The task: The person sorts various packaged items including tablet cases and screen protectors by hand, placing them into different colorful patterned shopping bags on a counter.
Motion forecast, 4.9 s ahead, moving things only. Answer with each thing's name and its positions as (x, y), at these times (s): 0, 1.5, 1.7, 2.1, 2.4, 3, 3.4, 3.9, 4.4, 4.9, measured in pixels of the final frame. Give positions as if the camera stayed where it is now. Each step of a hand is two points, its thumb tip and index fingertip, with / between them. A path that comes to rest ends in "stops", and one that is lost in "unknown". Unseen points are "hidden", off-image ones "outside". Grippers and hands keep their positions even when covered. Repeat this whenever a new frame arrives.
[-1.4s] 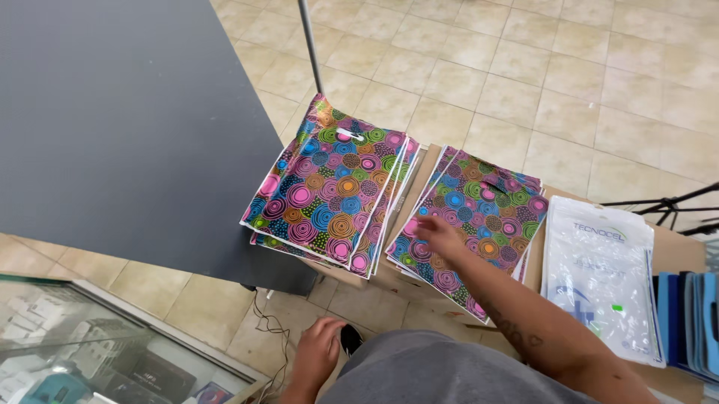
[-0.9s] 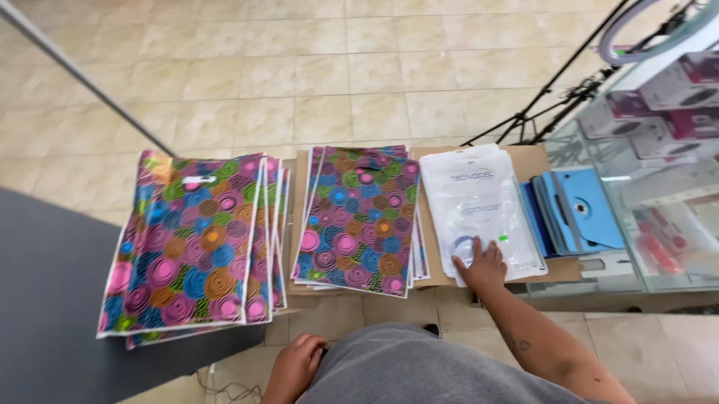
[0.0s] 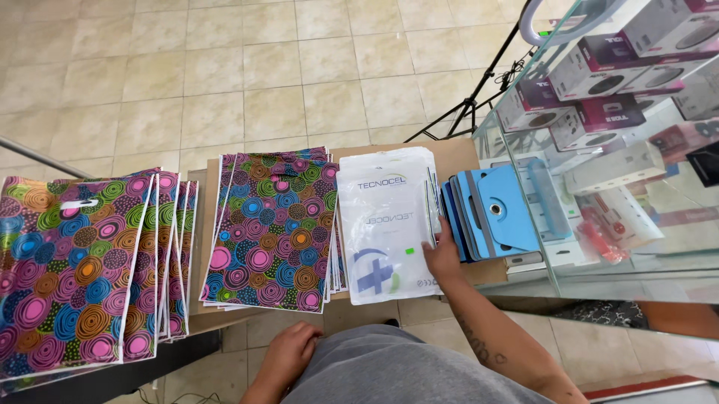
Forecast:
white Tecnocel zip pouch: (388, 233) (364, 390) outside outside outside (290, 366) (422, 332) (447, 351) outside outside
light blue tablet case: (502, 210) (502, 210) (502, 210) (502, 210) (502, 210) (502, 210) (498, 215) (497, 227) (523, 234) (359, 356)
left hand: (316, 341)/(322, 334) (299, 284)/(323, 282) (274, 284)/(289, 304) (199, 298)/(173, 327) (210, 355)/(212, 351) (252, 335)/(270, 320) (332, 349)/(337, 337) (355, 371)/(349, 364) (307, 363)/(306, 367) (306, 382)/(307, 374)
right hand: (425, 243)/(443, 216) (422, 270)/(506, 262) (403, 317)/(454, 363) (290, 334)/(292, 333) (336, 331)/(306, 310) (486, 301)/(484, 291) (498, 254)/(503, 267) (498, 272)/(500, 269) (591, 295)/(596, 272) (427, 373)/(406, 344)

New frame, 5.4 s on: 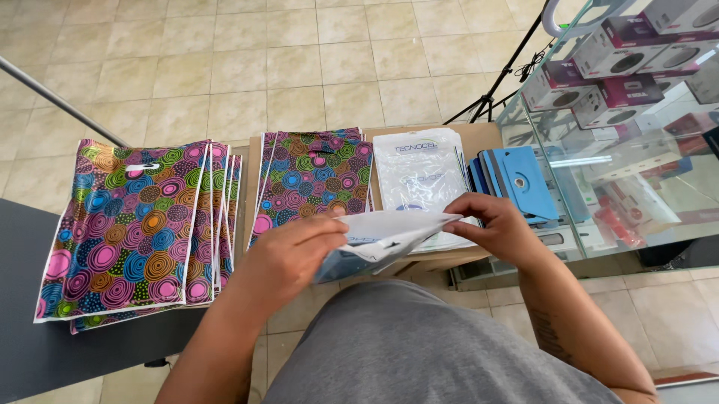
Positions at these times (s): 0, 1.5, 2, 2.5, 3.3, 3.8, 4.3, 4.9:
white Tecnocel zip pouch: (382, 238) (362, 237) (361, 237) (362, 235) (366, 232) (369, 233) stops
light blue tablet case: (348, 260) (368, 244) (374, 243) (374, 241) (369, 241) (368, 242) stops
left hand: (332, 240)/(347, 243) (302, 230)/(298, 226) (309, 230)/(303, 229) (316, 226)/(308, 226) (340, 231)/(331, 218) (350, 220)/(341, 223) (360, 221)/(355, 222) (364, 217)/(358, 225)
right hand: (448, 227)/(443, 216) (415, 222)/(416, 218) (409, 219)/(411, 216) (407, 217)/(409, 216) (399, 217)/(401, 215) (391, 220)/(388, 211) (383, 221)/(382, 221) (374, 223)/(374, 223)

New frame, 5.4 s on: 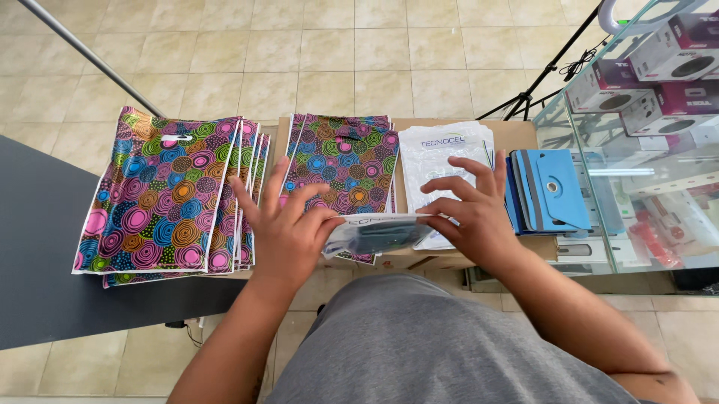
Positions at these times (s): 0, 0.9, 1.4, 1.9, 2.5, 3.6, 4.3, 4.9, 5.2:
white Tecnocel zip pouch: (376, 233) (415, 213) (559, 214) (578, 225) (594, 205) (556, 207) (525, 186) (517, 161) (497, 159)
light blue tablet case: (384, 238) (409, 230) (512, 242) (540, 251) (546, 234) (516, 230) (484, 212) (488, 194) (481, 210)
colorful circle-patterned shopping bag: (339, 180) (339, 180) (331, 188) (330, 175) (380, 206) (375, 208) (379, 223) (419, 218) (414, 240)
left hand: (349, 214)/(331, 215) (373, 157)/(358, 176) (389, 192)/(389, 168) (362, 174)/(360, 169) (408, 231)/(399, 224) (419, 220)/(418, 216) (423, 223)/(425, 217) (387, 181)/(385, 157) (400, 213)/(400, 183)
right hand: (417, 217)/(423, 213) (422, 270)/(424, 236) (532, 251)/(533, 252) (560, 262)/(563, 255) (558, 247)/(566, 242) (529, 243)/(528, 241) (494, 242)/(492, 246) (491, 228)/(495, 206) (508, 219)/(491, 215)

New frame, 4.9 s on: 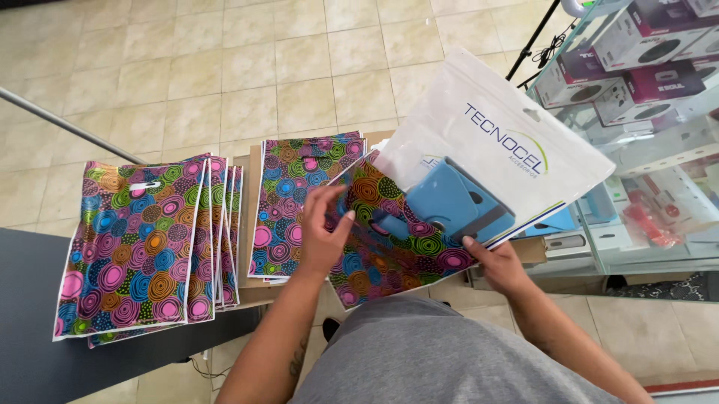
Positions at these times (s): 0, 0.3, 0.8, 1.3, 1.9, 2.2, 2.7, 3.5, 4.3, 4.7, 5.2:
white Tecnocel zip pouch: (483, 168) (455, 177) (354, 154) (336, 181) hidden hidden hidden hidden hidden hidden hidden
light blue tablet case: (458, 205) (445, 230) (374, 195) (358, 202) hidden hidden hidden hidden hidden hidden hidden
colorful circle-patterned shopping bag: (388, 241) (383, 269) (354, 266) (354, 248) (366, 236) (372, 234) (354, 239) (282, 198) (122, 254) stops
white Tecnocel zip pouch: (418, 165) (418, 165) (418, 165) (418, 165) (418, 165) (418, 165) (418, 165) (418, 165) (418, 165) (421, 200) (425, 204)
left hand: (348, 211)/(343, 186) (362, 244)/(361, 211) (322, 228)/(311, 211) (287, 237)/(277, 217) (301, 242)/(278, 235) (292, 237)/(270, 228) (223, 230)/(212, 233) (232, 293)/(220, 296) (105, 336)/(71, 351) (171, 284)/(159, 278) (233, 273)/(231, 266)
right hand: (465, 239)/(467, 216) (473, 238)/(456, 235) (431, 238)/(435, 189) (444, 204)/(443, 197) (428, 231)/(430, 200) (412, 253)/(414, 238) (405, 250)/(407, 234) (312, 207)/(316, 200) (388, 269)/(389, 252) (424, 262)/(432, 234) (452, 234)/(486, 205)

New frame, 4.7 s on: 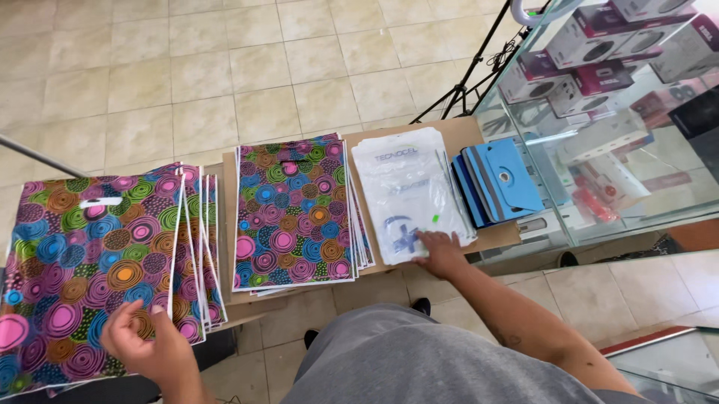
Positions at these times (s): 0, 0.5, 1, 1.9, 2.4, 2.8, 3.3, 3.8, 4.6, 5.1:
white Tecnocel zip pouch: (409, 196) (420, 195) (432, 173) (415, 187) (323, 192) (307, 208) (299, 212) (347, 246) (452, 330) (439, 341)
small green sticker: (435, 219) (439, 223) (442, 215) (435, 222) (492, 222) hidden hidden hidden hidden hidden
left hand: (154, 308)/(140, 302) (224, 289)/(222, 281) (267, 257)/(267, 250) (322, 184)/(309, 172) (244, 208)/(221, 199) (230, 235)/(207, 229) (226, 243)/(198, 236) (270, 257)/(261, 265) (335, 278)/(324, 256) (330, 273)/(316, 262)
right hand: (412, 259)/(416, 231) (435, 229)/(463, 199) (449, 216)/(454, 195) (437, 224)/(439, 220) (491, 219)/(497, 221) (486, 240)/(492, 241) (474, 239)/(476, 237) (468, 264)/(474, 234) (430, 235)/(440, 232) (440, 249)/(444, 247)

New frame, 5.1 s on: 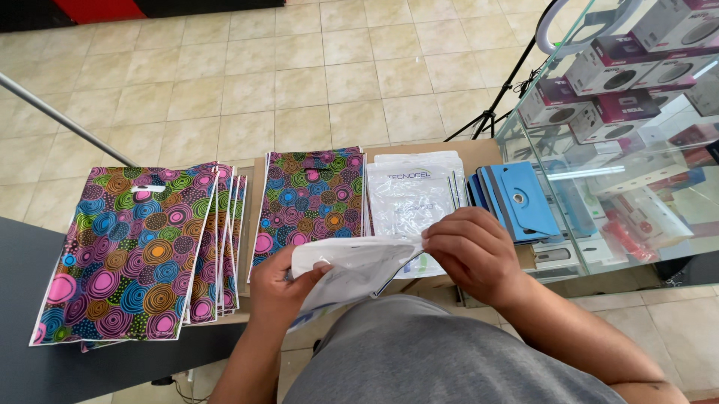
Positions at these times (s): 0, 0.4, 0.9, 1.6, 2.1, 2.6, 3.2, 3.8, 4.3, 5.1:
white Tecnocel zip pouch: (351, 269) (356, 245) (374, 248) (392, 269) (385, 256) (389, 253) (394, 254) (392, 253) (364, 266) (337, 261)
light blue tablet case: (524, 201) (524, 201) (524, 201) (524, 201) (524, 201) (524, 209) (546, 186) (402, 257) (346, 293) (341, 271)
left hand: (327, 265)/(316, 255) (315, 255)/(297, 265) (349, 253)/(329, 235) (351, 277)/(346, 279) (329, 276)/(336, 264) (337, 273)/(344, 267) (327, 281)/(349, 275) (360, 280)/(374, 275) (324, 257)/(337, 260) (279, 260)/(261, 238)
right hand: (423, 246)/(427, 245) (418, 249)/(413, 253) (422, 254)/(417, 255) (435, 267)/(434, 265) (562, 220)/(564, 242) (534, 234)/(536, 238) (599, 214)/(607, 201) (416, 268)/(398, 238) (434, 240)/(427, 232) (410, 245)/(407, 241)

